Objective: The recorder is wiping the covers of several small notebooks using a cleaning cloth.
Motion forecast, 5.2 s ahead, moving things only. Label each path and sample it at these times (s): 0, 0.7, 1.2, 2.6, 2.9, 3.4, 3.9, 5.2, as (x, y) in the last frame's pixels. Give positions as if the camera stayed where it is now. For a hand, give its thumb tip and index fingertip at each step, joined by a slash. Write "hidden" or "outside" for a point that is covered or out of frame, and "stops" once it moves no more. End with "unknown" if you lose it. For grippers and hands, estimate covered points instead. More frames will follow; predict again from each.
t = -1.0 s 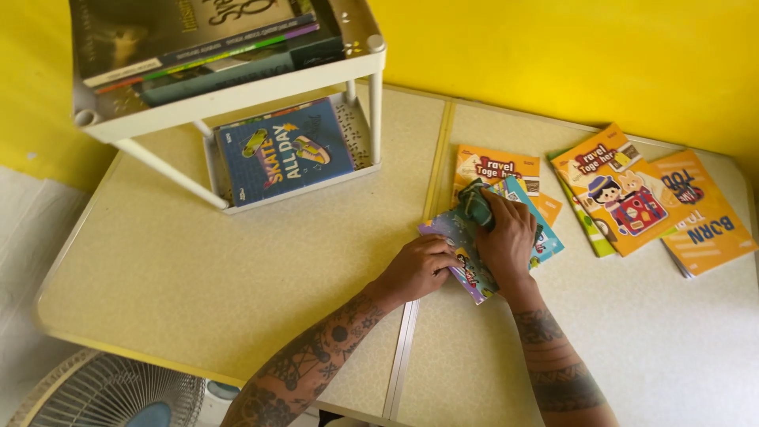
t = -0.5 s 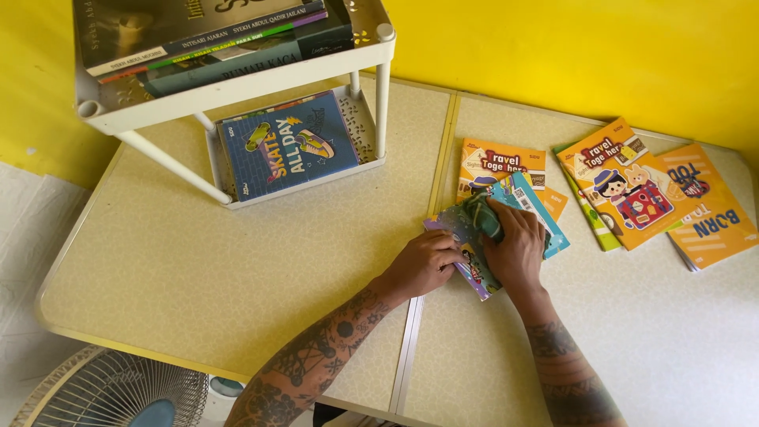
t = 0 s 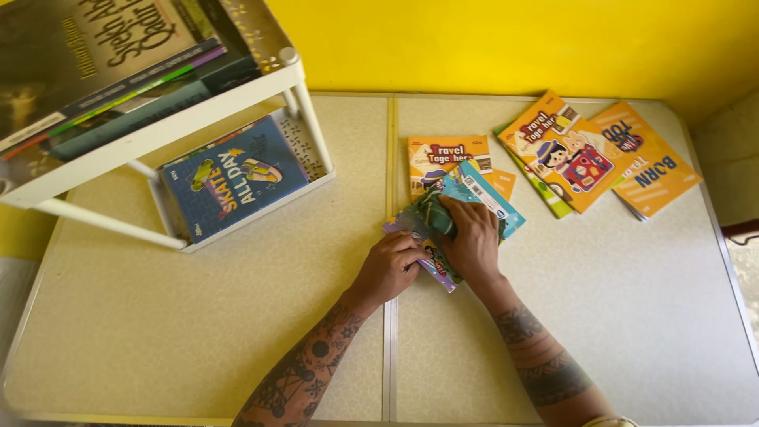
dark green cleaning cloth: (441, 216) (442, 210) (442, 194) (443, 206) (441, 219) (439, 199) (435, 225) (436, 215)
right hand: (444, 228)/(443, 195) (445, 224)/(444, 191) (447, 209)/(446, 176) (448, 220)/(445, 186) (448, 232)/(447, 198) (445, 209)/(438, 181) (438, 236)/(434, 207) (442, 228)/(440, 195)

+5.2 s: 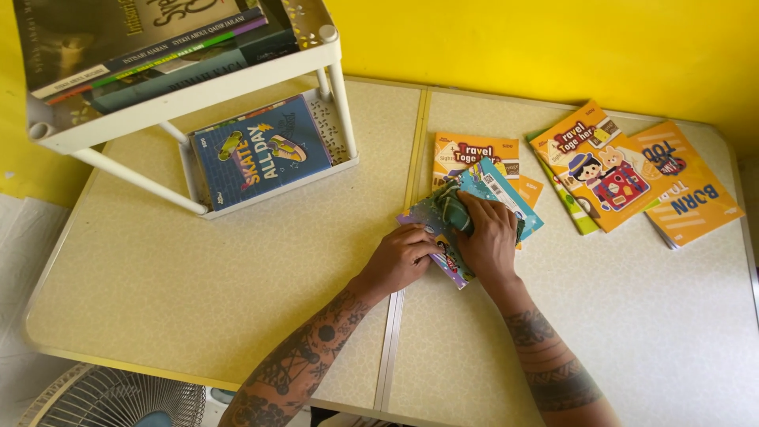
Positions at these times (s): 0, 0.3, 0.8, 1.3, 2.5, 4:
dark green cleaning cloth: (455, 211) (458, 203) (457, 206) (457, 191) (455, 207) (457, 192)
right hand: (459, 225)/(462, 192) (460, 216)/(461, 184) (460, 219)/(461, 187) (463, 210)/(464, 177) (461, 222)/(463, 189) (460, 209)/(462, 175)

